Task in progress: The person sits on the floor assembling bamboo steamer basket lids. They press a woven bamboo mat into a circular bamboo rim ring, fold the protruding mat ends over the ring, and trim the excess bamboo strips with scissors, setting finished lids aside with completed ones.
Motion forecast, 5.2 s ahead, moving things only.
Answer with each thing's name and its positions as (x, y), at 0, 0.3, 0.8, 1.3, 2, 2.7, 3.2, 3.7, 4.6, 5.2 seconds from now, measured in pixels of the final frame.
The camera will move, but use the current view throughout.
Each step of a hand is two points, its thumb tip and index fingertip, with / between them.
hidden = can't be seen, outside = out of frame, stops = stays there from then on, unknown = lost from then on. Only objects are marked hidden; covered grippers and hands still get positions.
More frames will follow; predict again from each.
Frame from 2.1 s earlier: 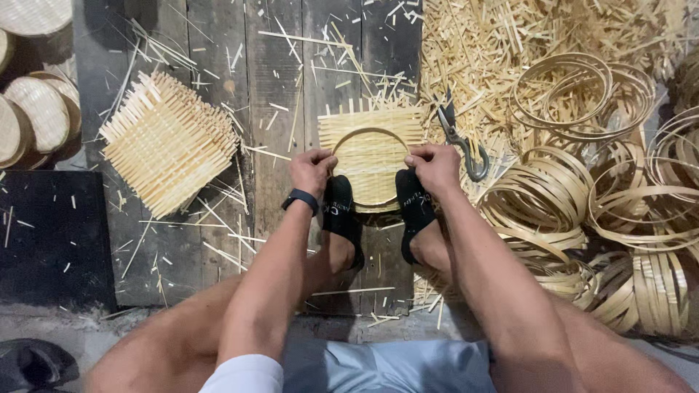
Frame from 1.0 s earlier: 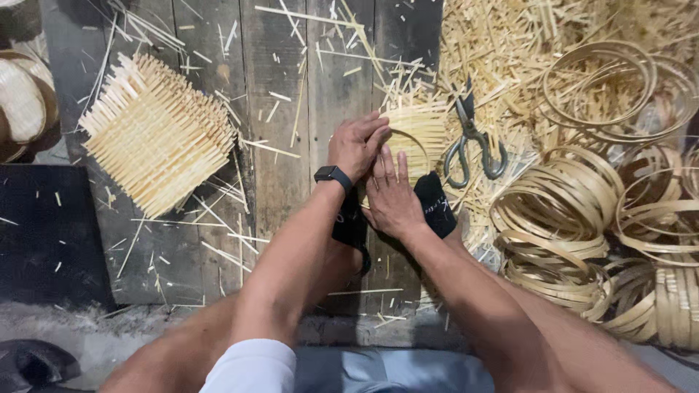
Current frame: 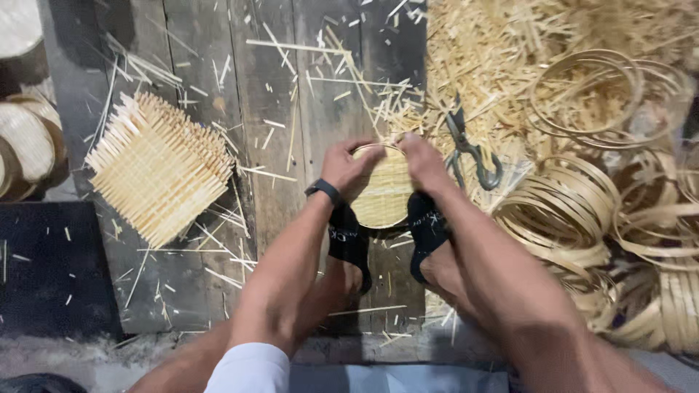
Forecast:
woven bamboo mat: (382, 186) (389, 146) (364, 174) (369, 175) (372, 176) (381, 173) (381, 179) (390, 172) (389, 180) (387, 178)
bamboo rim ring: (381, 186) (389, 149) (365, 179) (366, 179) (370, 176) (378, 180) (379, 186) (389, 175) (389, 184) (386, 181)
round wooden mold with block handle: hidden (388, 157) (367, 178) (368, 178) (375, 176) (381, 181) (380, 185) (389, 173) (389, 181) (388, 179)
large metal scissors: (465, 145) (465, 145) (451, 151) (484, 204) (463, 174) (447, 189) (443, 185) (438, 180) (448, 164) (440, 165)
left hand: (384, 148)/(377, 140) (378, 167)/(368, 153) (382, 200)/(347, 159) (373, 201)/(364, 156) (390, 202)/(358, 148) (391, 210)/(376, 160) (384, 209)/(396, 174) (415, 180)/(362, 158) (404, 202)/(389, 150) (388, 205)/(414, 166)
right hand: (401, 133)/(404, 148) (537, 169)/(552, 174) (447, 190)/(469, 168) (494, 208)/(505, 207) (448, 191)/(471, 195) (430, 205)/(448, 213) (433, 198)/(450, 219) (441, 201)/(466, 197) (464, 175)/(478, 173) (455, 174)/(467, 171)

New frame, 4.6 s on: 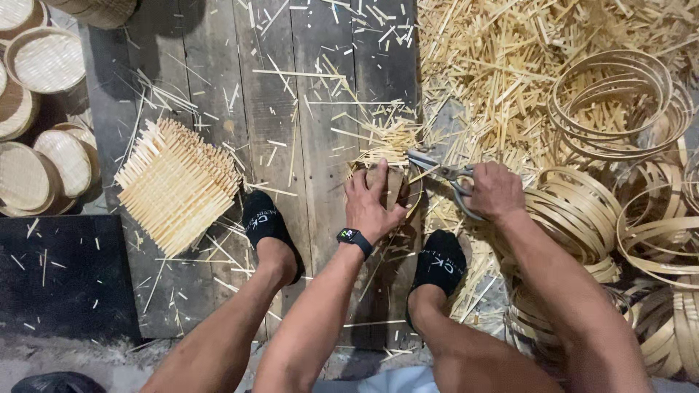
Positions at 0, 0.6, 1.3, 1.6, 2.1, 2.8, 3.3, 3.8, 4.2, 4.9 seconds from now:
bamboo rim ring: (384, 192) (381, 189) (381, 187) (379, 184) (381, 185) (379, 188) (383, 191) (399, 201) stops
round wooden mold with block handle: (384, 189) (383, 187) (384, 189) (380, 183) (383, 185) (381, 189) (385, 193) (396, 207) stops
large metal scissors: (446, 172) (439, 173) (447, 174) (444, 172) (443, 173) (450, 169) (475, 145) (470, 151) stops
bunch of bamboo offcuts: hidden hidden hidden hidden (396, 133) (418, 145) (403, 137) (394, 134) (404, 141) hidden
left hand: (400, 209)/(383, 158) (385, 212)/(407, 174) (391, 215)/(386, 163) (391, 208)/(361, 162) (391, 208)/(369, 161) (401, 217)/(391, 172) (401, 211)/(385, 166) (379, 165)/(377, 166) (379, 166)/(376, 163) (364, 194)/(363, 195)
right hand: (464, 183)/(478, 181) (456, 183)/(468, 179) (466, 176)/(474, 175) (475, 180)/(473, 182) (464, 171)/(470, 171) (466, 182)/(476, 173) (470, 170)/(497, 167) (426, 195)/(428, 188) (426, 185)/(427, 185) (426, 198)/(429, 201)

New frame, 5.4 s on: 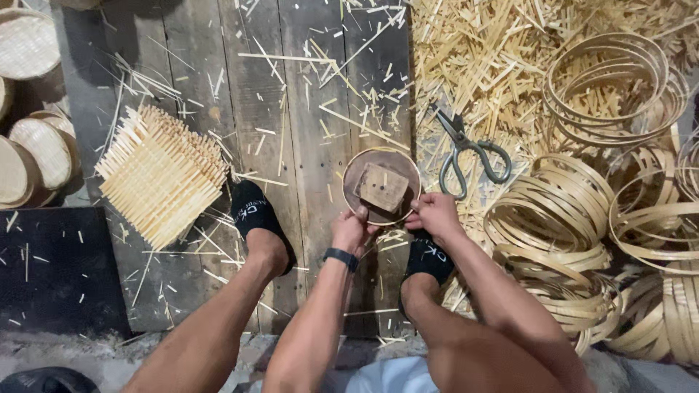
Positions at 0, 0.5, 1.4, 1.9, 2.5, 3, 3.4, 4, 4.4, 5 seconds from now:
woven bamboo mat: hidden (375, 169) outside stops
bamboo rim ring: (382, 187) (376, 169) outside stops
round wooden mold with block handle: (382, 187) (399, 188) (405, 187) (360, 175) (359, 176) (359, 176) (359, 176) hidden hidden hidden
woven bamboo mat: hidden hidden hidden hidden (186, 146) (237, 146) (188, 101) (358, 175) (357, 182) (357, 181)
woven bamboo mat: hidden hidden hidden hidden (217, 144) (254, 146) (244, 156) stops
left hand: (365, 204)/(370, 201) (374, 185)/(371, 172) (368, 159)/(376, 174) (211, 175)/(180, 146) (247, 156)/(245, 152) (270, 201)/(256, 171) (254, 171)/(244, 149) (324, 183)/(318, 178) (319, 192)/(306, 181) (271, 179)/(261, 168)
right hand: (411, 202)/(411, 206) (385, 202)/(409, 173) (426, 193)/(416, 175) (397, 186)/(395, 193) (424, 167)/(413, 171) (427, 182)/(417, 189) (429, 173)/(412, 177) (405, 180)/(413, 176) (418, 181)/(426, 175) (576, 137)/(580, 130)

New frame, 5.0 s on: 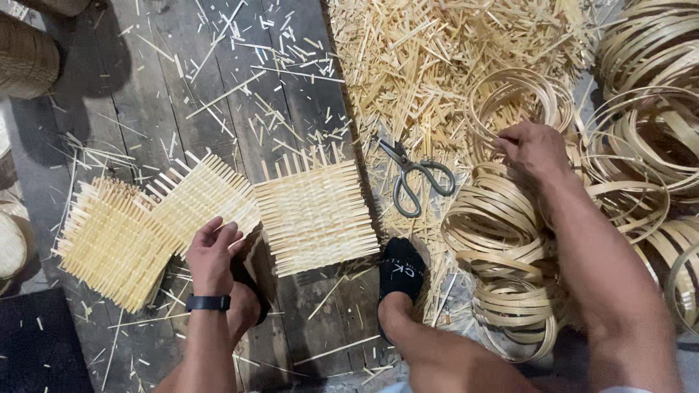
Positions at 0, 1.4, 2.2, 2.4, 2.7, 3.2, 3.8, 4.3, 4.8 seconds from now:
bamboo rim ring: (513, 109) (380, 249) (366, 253) (310, 181) (328, 220) (317, 208) (322, 208) stops
left hand: (232, 228)/(222, 220) (344, 215)/(363, 198) (308, 186)/(326, 222) (234, 186)/(257, 180) (280, 184)/(279, 206) (258, 185)/(264, 192) (285, 210)/(281, 209) stops
right hand: (497, 145)/(499, 139) (386, 233)/(384, 202) (324, 206)/(337, 196) (378, 149)/(353, 174) (358, 171)/(375, 195) (358, 184)/(358, 178) (354, 192)/(357, 185) stops

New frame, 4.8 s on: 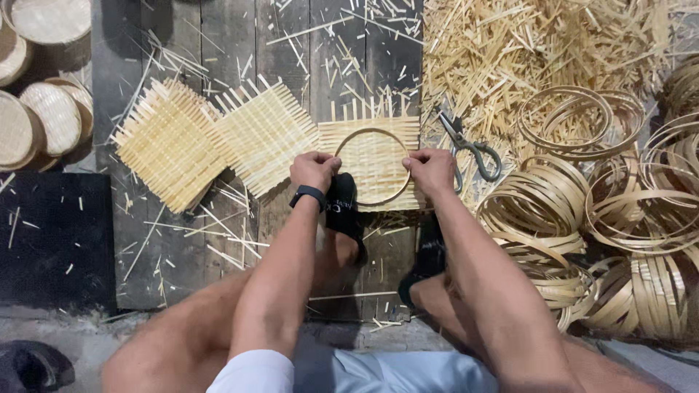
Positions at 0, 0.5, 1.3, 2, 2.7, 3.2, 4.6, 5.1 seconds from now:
round wooden mold with block handle: hidden hidden hidden hidden hidden hidden (363, 176) (374, 163)
large metal scissors: (462, 144) (462, 144) (462, 144) (462, 144) (462, 144) (462, 144) (452, 153) (455, 183)
woven bamboo mat: (371, 162) (371, 162) (387, 139) (377, 156) (375, 161) (369, 160) (378, 158) (382, 146)
left hand: (336, 161)/(332, 161) (337, 168)/(331, 166) (370, 135)/(371, 132) (368, 133)/(366, 142) (360, 129)/(349, 122) (336, 155)/(337, 164) (360, 195)/(338, 166) (392, 179)/(357, 133)
right hand: (407, 161)/(412, 155) (388, 180)/(408, 159) (359, 209)/(364, 174) (380, 136)/(381, 138) (366, 126)/(367, 130) (345, 132)/(356, 136) (445, 183)/(460, 172) (444, 193)/(451, 204)

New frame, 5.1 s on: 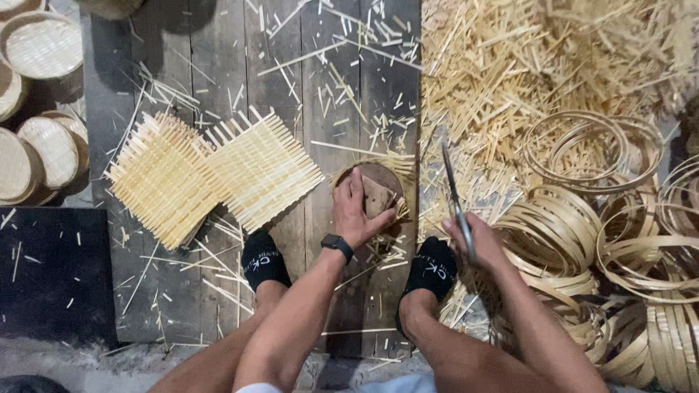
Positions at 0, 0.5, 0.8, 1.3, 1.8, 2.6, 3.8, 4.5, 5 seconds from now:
round wooden mold with block handle: (371, 194) (377, 196) (380, 198) (379, 205) (378, 204) (377, 207) stops
large metal scissors: (459, 213) (431, 201) (428, 192) (434, 195) (434, 192) (425, 192) (433, 199) (426, 202) (425, 195)
woven bamboo mat: (374, 193) (375, 197) (378, 199) (377, 204) (371, 201) (373, 203) (377, 203) (374, 210) (373, 209)
bamboo rim ring: (369, 195) (374, 198) (379, 199) (378, 206) (375, 204) (375, 207) stops
left hand: (391, 211)/(353, 165) (391, 217)/(357, 173) (386, 224)/(368, 173) (388, 231)/(365, 177) (381, 230)/(374, 179) (385, 226)/(373, 191) (386, 227)/(360, 184) (378, 230)/(370, 187) (383, 234)/(383, 193)
right hand: (447, 223)/(454, 232) (447, 222)/(459, 219) (443, 209)/(458, 202) (456, 206)/(465, 204) (448, 204)/(468, 197) (446, 205)/(454, 201) (452, 207)/(461, 200) (443, 203)/(453, 201) (444, 199)/(451, 197)

